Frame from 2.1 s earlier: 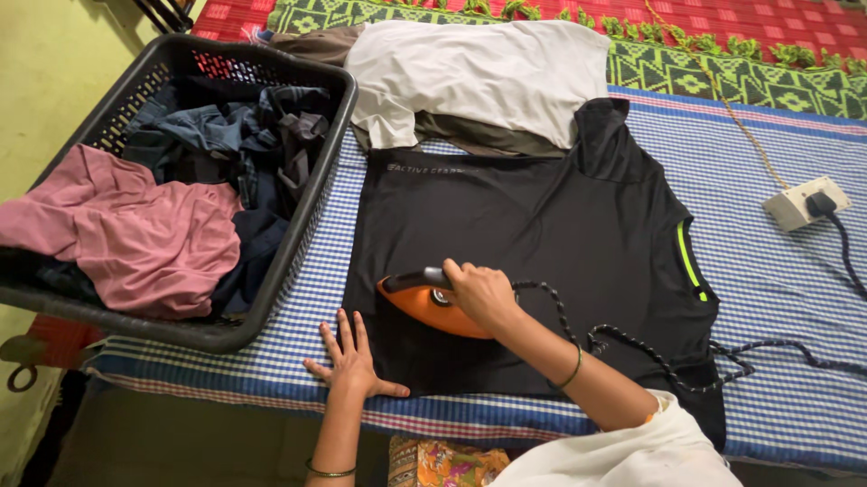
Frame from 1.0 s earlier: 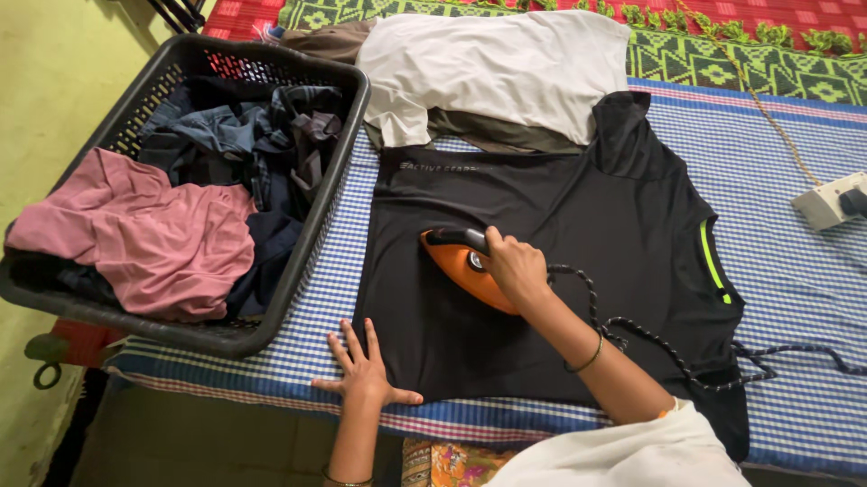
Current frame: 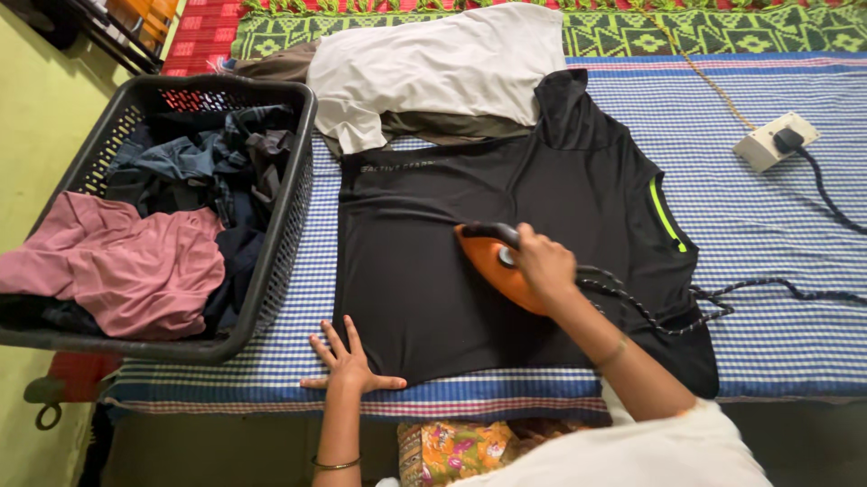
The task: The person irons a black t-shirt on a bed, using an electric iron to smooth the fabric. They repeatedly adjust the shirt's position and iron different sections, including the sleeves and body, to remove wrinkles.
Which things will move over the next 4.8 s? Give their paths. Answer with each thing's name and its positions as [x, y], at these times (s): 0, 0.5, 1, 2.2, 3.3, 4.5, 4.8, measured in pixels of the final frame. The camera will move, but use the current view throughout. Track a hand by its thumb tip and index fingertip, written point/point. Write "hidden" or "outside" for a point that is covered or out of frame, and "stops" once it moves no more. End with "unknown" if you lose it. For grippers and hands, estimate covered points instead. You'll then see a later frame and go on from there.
orange electric iron: [509, 266] [565, 289] [531, 253] [514, 263] [508, 318] [529, 320] [602, 311]
left hand: [407, 386]/[343, 317] [475, 388]/[468, 322] [479, 370]/[491, 341] [426, 343]/[368, 314] [411, 379]/[342, 333] [406, 386]/[334, 338] [406, 388]/[333, 339]
right hand: [512, 245]/[528, 239] [570, 274]/[598, 266] [530, 235]/[554, 227] [511, 247]/[530, 233] [516, 316]/[511, 289] [540, 312]/[543, 289] [612, 301]/[627, 283]

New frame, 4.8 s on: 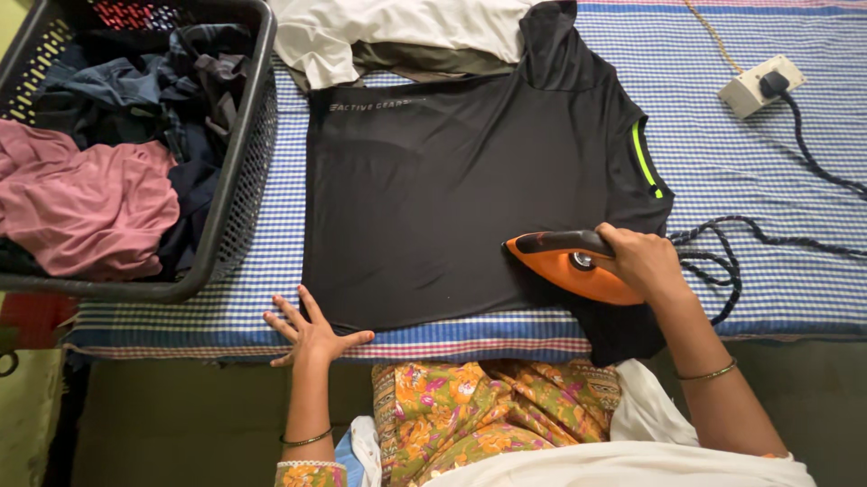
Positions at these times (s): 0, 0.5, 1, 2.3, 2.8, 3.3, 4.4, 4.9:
orange electric iron: [574, 265] [498, 259] [471, 258] [564, 264] [569, 262] [567, 263] [418, 255] [468, 266]
left hand: [374, 336]/[300, 286] [373, 325]/[300, 287] [398, 309]/[368, 260] [346, 242]/[320, 210] [473, 245]/[477, 212] [391, 239]/[377, 200] [354, 315]/[320, 253] [352, 318]/[316, 254]
right hand: [585, 255]/[601, 238] [509, 255]/[508, 227] [482, 253]/[480, 226] [576, 256]/[587, 235] [576, 254]/[589, 235] [575, 254]/[587, 235] [414, 252]/[419, 225] [476, 266]/[475, 238]

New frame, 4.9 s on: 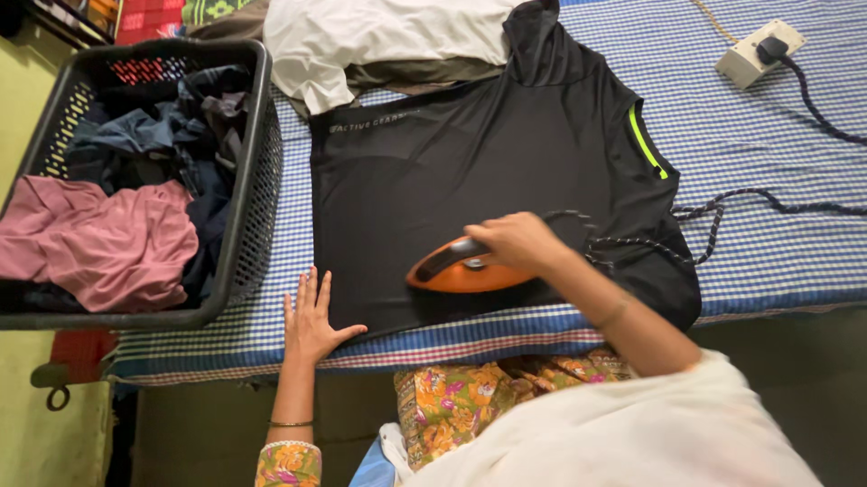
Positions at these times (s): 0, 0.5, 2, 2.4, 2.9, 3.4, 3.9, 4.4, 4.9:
orange electric iron: [470, 265] [509, 267] [583, 200] [459, 191] [395, 196] [510, 180] [556, 182] [449, 173] [379, 171]
right hand: [477, 265]/[473, 237] [516, 266]/[516, 236] [581, 189]/[605, 171] [459, 182]/[469, 161] [391, 183]/[397, 165] [511, 166]/[527, 147] [555, 168]/[578, 151] [445, 160]/[460, 139] [374, 160]/[384, 142]

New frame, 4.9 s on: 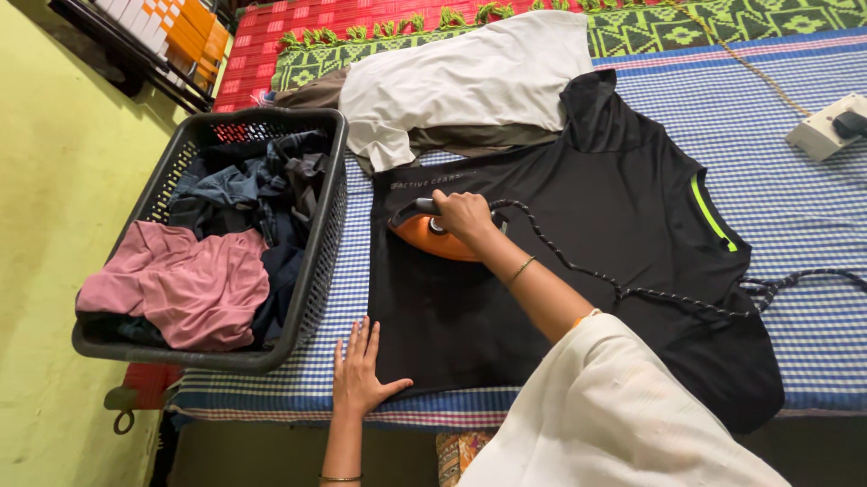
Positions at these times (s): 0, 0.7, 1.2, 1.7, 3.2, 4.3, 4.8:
orange electric iron: [439, 230] [647, 229] [584, 218] [429, 221] outside outside outside
right hand: [435, 219]/[445, 203] [647, 210]/[675, 201] [583, 204]/[603, 189] [429, 212]/[430, 190] outside outside outside

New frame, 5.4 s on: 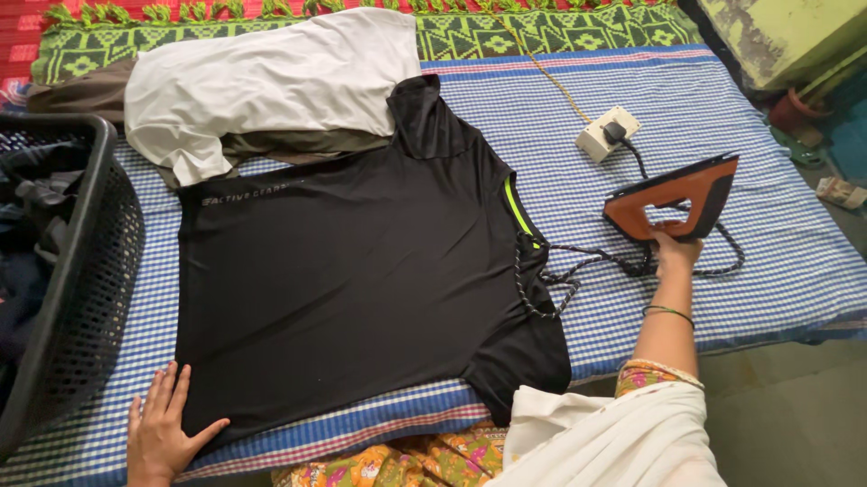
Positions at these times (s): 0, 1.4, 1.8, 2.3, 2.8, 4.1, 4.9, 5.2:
black t-shirt: [359, 277] [359, 277] [359, 277] [359, 277] [373, 290] [404, 343] [403, 334] [404, 328]
black braided iron cord: [589, 265] [594, 263] [647, 301] [654, 305] stops
left hand: [227, 420]/[184, 366] [233, 419]/[186, 366] [235, 417]/[190, 364] [227, 410]/[166, 410] [224, 414]/[195, 426] outside [226, 264]/[206, 270] [224, 259]/[217, 266]
right hand: [648, 225]/[663, 221] [574, 302]/[565, 292] [675, 340]/[663, 334] [602, 355]/[598, 348] [544, 340]/[572, 332] [632, 422]/[631, 420] [522, 206]/[534, 209] [526, 200]/[534, 204]

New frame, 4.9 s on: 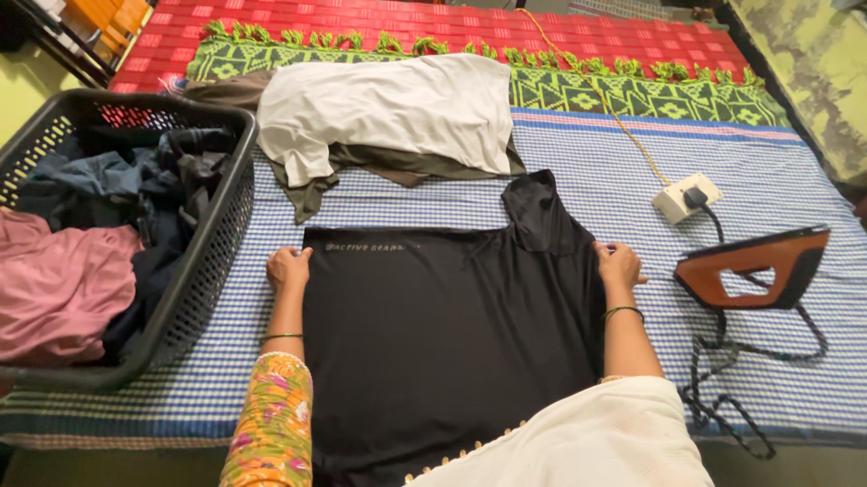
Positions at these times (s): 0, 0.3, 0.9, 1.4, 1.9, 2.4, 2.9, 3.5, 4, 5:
black t-shirt: [454, 345] [455, 339] [450, 336] [445, 329] [445, 327] [437, 332] [446, 337] stops
left hand: [312, 246]/[294, 248] [310, 241]/[303, 247] [313, 231]/[303, 226] [301, 220]/[293, 229] [307, 233]/[301, 227] [299, 226]/[288, 228] [325, 212]/[292, 199] [410, 287]/[385, 247] [343, 271]/[304, 243] [380, 311]/[354, 273]
right hand: [596, 241]/[607, 247] [600, 236]/[608, 241] [562, 203]/[566, 198] [559, 188]/[583, 180] [550, 189]/[565, 166] [539, 190]/[554, 170] [508, 212]/[524, 184] [471, 280]/[489, 242] [568, 274]/[601, 248] [520, 305]/[549, 270]

